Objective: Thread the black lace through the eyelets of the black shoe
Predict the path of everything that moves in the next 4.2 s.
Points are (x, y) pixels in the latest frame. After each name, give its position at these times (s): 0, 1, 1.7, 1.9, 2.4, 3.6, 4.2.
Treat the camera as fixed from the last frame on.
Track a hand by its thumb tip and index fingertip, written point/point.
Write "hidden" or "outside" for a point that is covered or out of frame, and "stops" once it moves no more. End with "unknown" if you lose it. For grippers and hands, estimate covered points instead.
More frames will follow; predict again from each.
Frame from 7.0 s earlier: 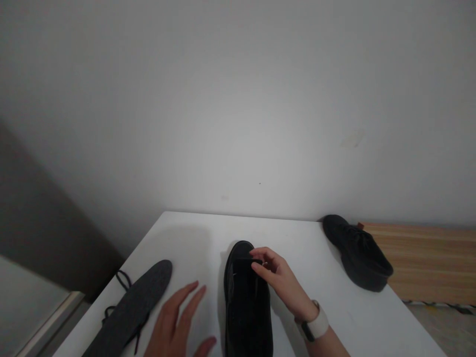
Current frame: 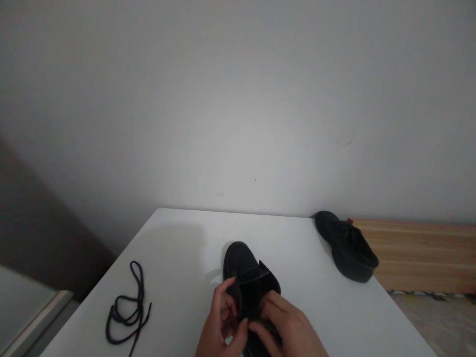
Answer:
black shoe: (252, 299) (252, 299) (253, 296) (253, 297) (253, 297) (235, 306) (234, 309)
left hand: (245, 315)/(233, 282) (244, 315)/(233, 282) (244, 313)/(233, 281) (243, 312)/(233, 281) (242, 310)/(235, 279) (201, 308)/(218, 294) (138, 337)/(142, 317)
right hand: (257, 324)/(255, 325) (273, 341)/outside (262, 320)/(241, 322) (271, 311)/(246, 298) (257, 323)/(239, 320) (257, 310)/(244, 281) (257, 311)/(248, 282)

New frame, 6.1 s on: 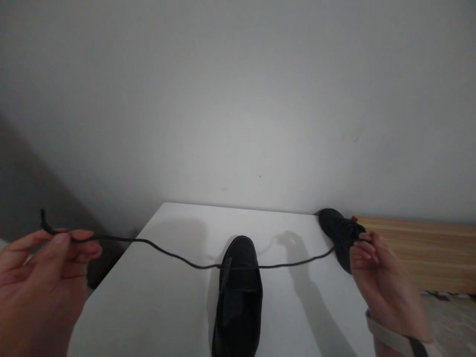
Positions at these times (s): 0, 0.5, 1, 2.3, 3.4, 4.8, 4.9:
black shoelace: hidden (228, 253) (237, 260) (252, 250) (247, 250) stops

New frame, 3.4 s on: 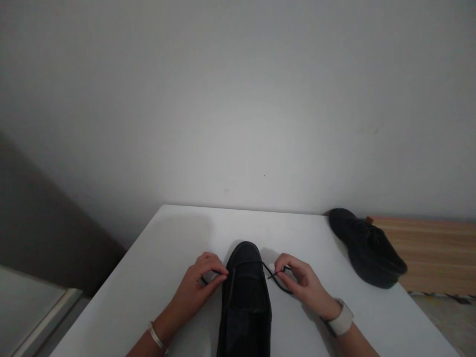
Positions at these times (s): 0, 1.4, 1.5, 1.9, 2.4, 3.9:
black shoelace: (253, 262) (251, 262) (251, 262) (251, 262) (252, 262) (224, 277)
right hand: (277, 270)/(276, 274) (272, 276)/(266, 279) (272, 275)/(267, 275) (269, 279)/(270, 282) (269, 277)/(267, 274) (244, 273)/(236, 278)

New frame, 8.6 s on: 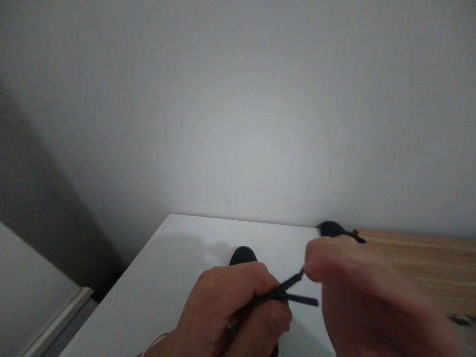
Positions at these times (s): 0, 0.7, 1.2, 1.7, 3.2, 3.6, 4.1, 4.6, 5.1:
black shoe: (245, 261) (245, 261) (245, 261) (245, 261) (245, 261) (245, 261) (245, 261) (245, 261) (255, 276)
black shoelace: (274, 295) (285, 298) (262, 257) (248, 270) (251, 270) (251, 269) (252, 269) (252, 272) (253, 274)
left hand: (289, 305)/(281, 331) (310, 317)/(296, 330) (204, 238)/(232, 255) (158, 246)/(168, 251) (231, 281)/(237, 287) (231, 278)/(239, 278) (233, 284)/(242, 279) (234, 282)/(243, 280) (246, 286)/(249, 278)
right hand: (338, 335)/(334, 267) (309, 309)/(312, 311) (363, 238)/(340, 251) (349, 246)/(344, 247) (274, 269)/(270, 274) (272, 270)/(269, 275) (271, 273)/(267, 279) (269, 276)/(266, 281) (267, 289)/(260, 274)

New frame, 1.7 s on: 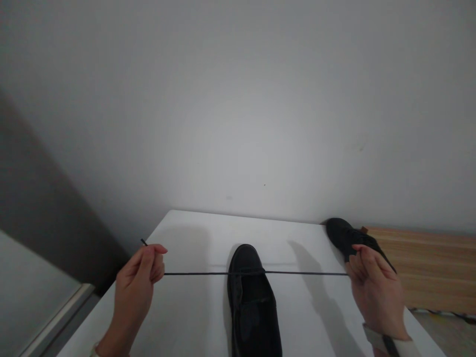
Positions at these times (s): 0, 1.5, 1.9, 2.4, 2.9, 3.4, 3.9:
left hand: (153, 246)/(164, 251) (231, 281)/(237, 288) (231, 279)/(240, 279) (233, 285)/(243, 280) (234, 283)/(244, 281) (246, 288)/(251, 280) (237, 284)/(248, 275)
right hand: (360, 247)/(353, 248) (276, 270)/(272, 275) (275, 270)/(271, 275) (274, 274)/(269, 280) (271, 277)/(268, 282) (269, 292)/(262, 275) (270, 279)/(258, 280)

